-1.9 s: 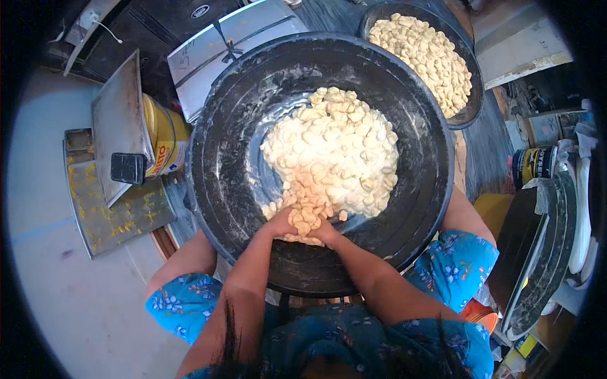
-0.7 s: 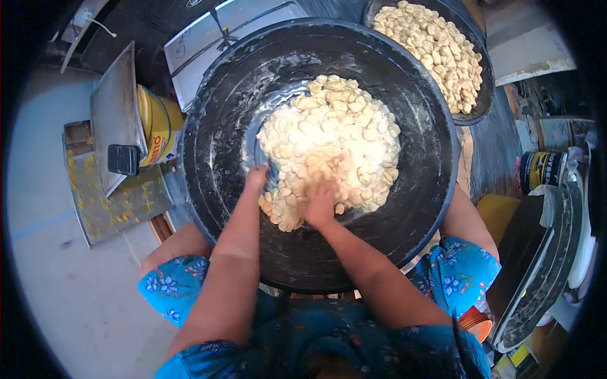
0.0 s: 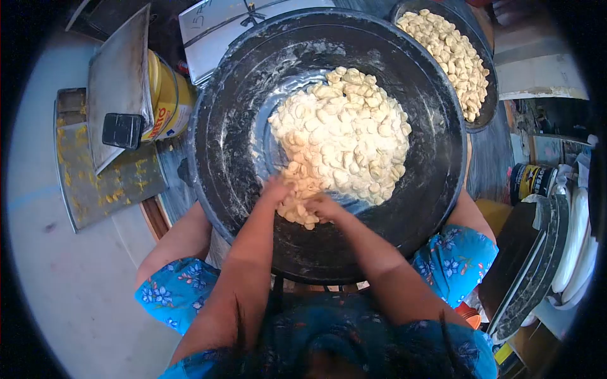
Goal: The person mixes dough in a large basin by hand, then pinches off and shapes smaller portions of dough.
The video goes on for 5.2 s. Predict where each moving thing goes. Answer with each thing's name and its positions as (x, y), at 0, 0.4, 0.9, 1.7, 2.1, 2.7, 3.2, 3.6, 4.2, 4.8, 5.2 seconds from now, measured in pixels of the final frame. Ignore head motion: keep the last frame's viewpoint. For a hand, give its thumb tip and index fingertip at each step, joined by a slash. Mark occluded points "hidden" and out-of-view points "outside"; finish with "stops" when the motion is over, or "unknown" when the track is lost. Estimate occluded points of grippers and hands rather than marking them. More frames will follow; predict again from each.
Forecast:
handful of dough pieces: (298, 208) (305, 211) (312, 208) (485, 104) hidden hidden hidden hidden hidden hidden hidden
small handful of dough pieces: hidden hidden hidden hidden hidden (325, 207) (312, 214) (309, 214) (321, 216) (318, 215) (419, 168)
left hand: (293, 185)/(286, 186) (301, 205)/(301, 195) (301, 219)/(303, 198) (495, 95)/(481, 76) (317, 120)/(310, 116) (313, 212)/(313, 202) (301, 223)/(299, 214) (303, 220)/(303, 213) (309, 214)/(313, 209) (313, 219)/(307, 212) (422, 160)/(409, 147)
right hand: (304, 206)/(307, 204) (305, 224)/(306, 203) (319, 227)/(321, 198) (488, 94)/(474, 86) (384, 152)/(378, 151) (343, 218)/(343, 210) (318, 225)/(318, 212) (314, 220)/(312, 207) (335, 217)/(333, 203) (325, 225)/(320, 216) (423, 174)/(411, 165)

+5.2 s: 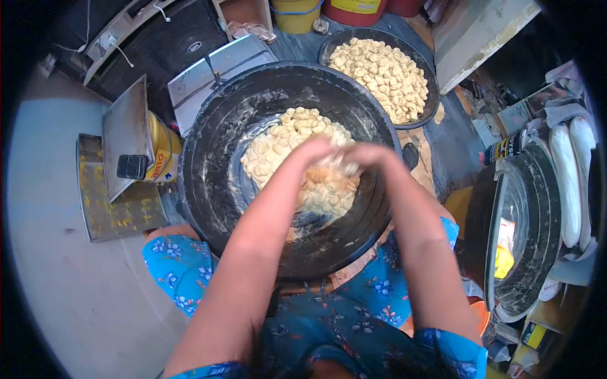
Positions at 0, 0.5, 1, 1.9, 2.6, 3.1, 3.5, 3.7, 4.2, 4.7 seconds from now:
clump of stuck dough slices: hidden (302, 118) (302, 118) (314, 121) (266, 86) (259, 211) (246, 211) (246, 209) (240, 218) (240, 222)
left hand: (339, 153)/(332, 149) (272, 120)/(265, 117) (249, 142)/(246, 148) (310, 112)/(308, 115) (259, 66)/(270, 61) (236, 205)/(250, 179) (247, 219)/(237, 173) (255, 222)/(239, 175) (234, 213)/(236, 181) (226, 206)/(238, 191)
right hand: (342, 163)/(335, 161) (364, 117)/(365, 113) (303, 125)/(304, 114) (309, 126)/(320, 113) (279, 88)/(277, 64) (283, 204)/(282, 185) (259, 214)/(252, 196) (260, 208)/(258, 199) (252, 219)/(249, 197) (257, 235)/(255, 214)

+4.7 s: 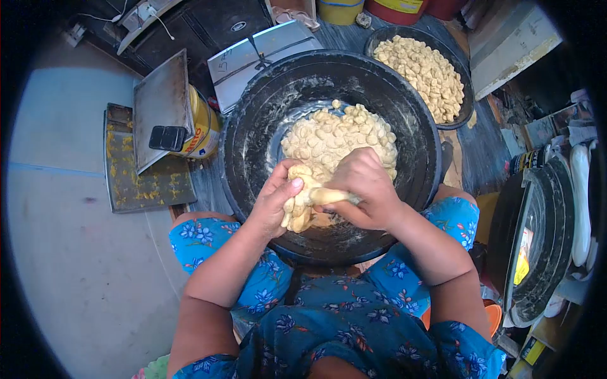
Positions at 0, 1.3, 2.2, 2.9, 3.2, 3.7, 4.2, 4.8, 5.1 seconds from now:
clump of stuck dough slices: (303, 197) (298, 204) (306, 187) (311, 188) (307, 198) (290, 181) (282, 186) (280, 178) hidden
left hand: (296, 178)/(305, 166) (299, 197)/(318, 166) (295, 166)/(314, 166) (322, 190)/(320, 166) (322, 186)/(326, 171) (297, 181)/(290, 170) (290, 198)/(282, 182) (276, 181)/(280, 171) (275, 199)/(277, 185)
right hand: (331, 209)/(331, 188) (358, 147)/(357, 141) (328, 174)/(322, 164) (370, 134)/(354, 127) (323, 172)/(320, 164) (312, 187)/(301, 159) (311, 206)/(310, 202) (295, 189)/(293, 184) (309, 222)/(306, 214)

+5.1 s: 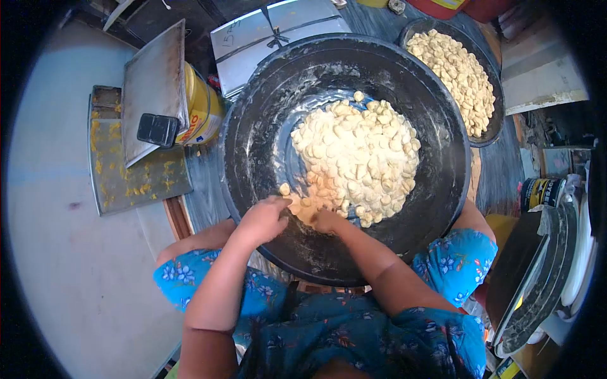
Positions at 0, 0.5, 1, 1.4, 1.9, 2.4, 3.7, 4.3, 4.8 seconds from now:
small dough lump: hidden hidden (313, 194) (294, 193) (314, 231) (317, 223) hidden hidden hidden
small dough lump: hidden hidden hidden hidden hidden hidden (319, 183) (323, 228) (315, 211)
left hand: (285, 220)/(288, 201) (295, 218)/(293, 198) (297, 223)/(295, 202) (298, 202)/(292, 181) (313, 232)/(313, 222) (319, 220)/(318, 193) (320, 177)/(318, 170) (323, 239)/(329, 214) (307, 206)/(317, 186)
right hand: (316, 228)/(313, 218) (306, 179)/(302, 173) (316, 200)/(313, 198) (303, 201)/(295, 174) (329, 234)/(325, 214) (328, 235)/(323, 216) (385, 375)/(389, 373) (382, 223)/(379, 205) (390, 214)/(379, 209)

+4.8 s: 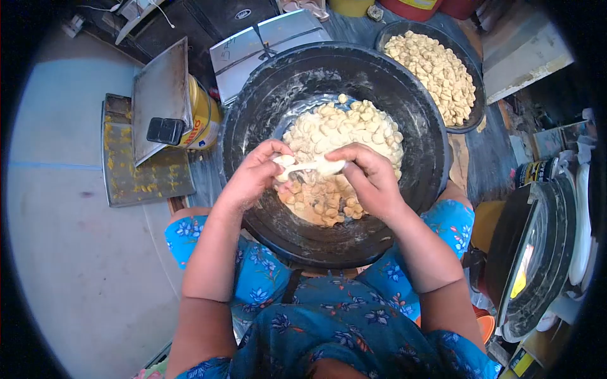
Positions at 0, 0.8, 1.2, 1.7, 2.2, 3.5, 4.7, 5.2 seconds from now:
small dough lump: (286, 168) (260, 159) hidden hidden hidden hidden hidden hidden
large dough clump: hidden (299, 136) (299, 136) (313, 121) (310, 137) (309, 187) (320, 223) (314, 205)
left hand: (282, 167)/(289, 153) (268, 147)/(272, 151) (291, 122)/(292, 125) (317, 128)/(305, 119) (312, 150)/(303, 132) (259, 172)/(305, 157) (324, 228)/(330, 201) (282, 170)/(318, 169)
right hand: (346, 165)/(335, 159) (306, 229)/(304, 214) (328, 219)/(325, 200) (348, 187)/(341, 166) (345, 202)/(341, 180) (327, 205)/(326, 164) (322, 204)/(316, 195) (324, 209)/(319, 189)

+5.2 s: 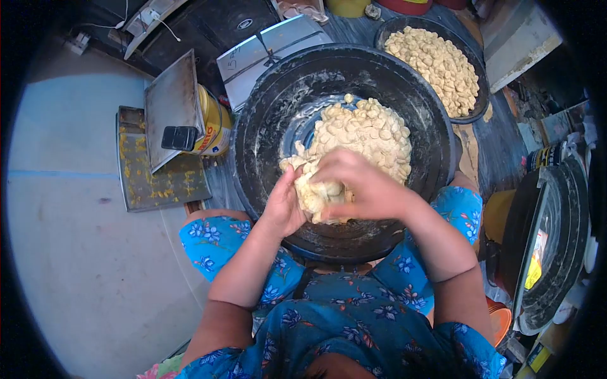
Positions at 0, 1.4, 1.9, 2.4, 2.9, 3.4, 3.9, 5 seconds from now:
large dough clump: (316, 192) (318, 191) (271, 168) (288, 172) (301, 177) (324, 200) (314, 192) (311, 197)
left hand: (288, 165)/(322, 162) (318, 193)/(322, 165) (254, 164)/(264, 145) (285, 174)/(283, 150) (268, 160)/(298, 152) (324, 200)/(327, 178) (297, 175)/(315, 158) (313, 195)/(316, 167)
right hand: (327, 197)/(321, 178) (377, 123)/(370, 111) (360, 134)/(355, 122) (317, 192)/(316, 175) (330, 197)/(328, 175) (346, 143)/(343, 137) (316, 204)/(313, 188) (327, 184)/(318, 161)

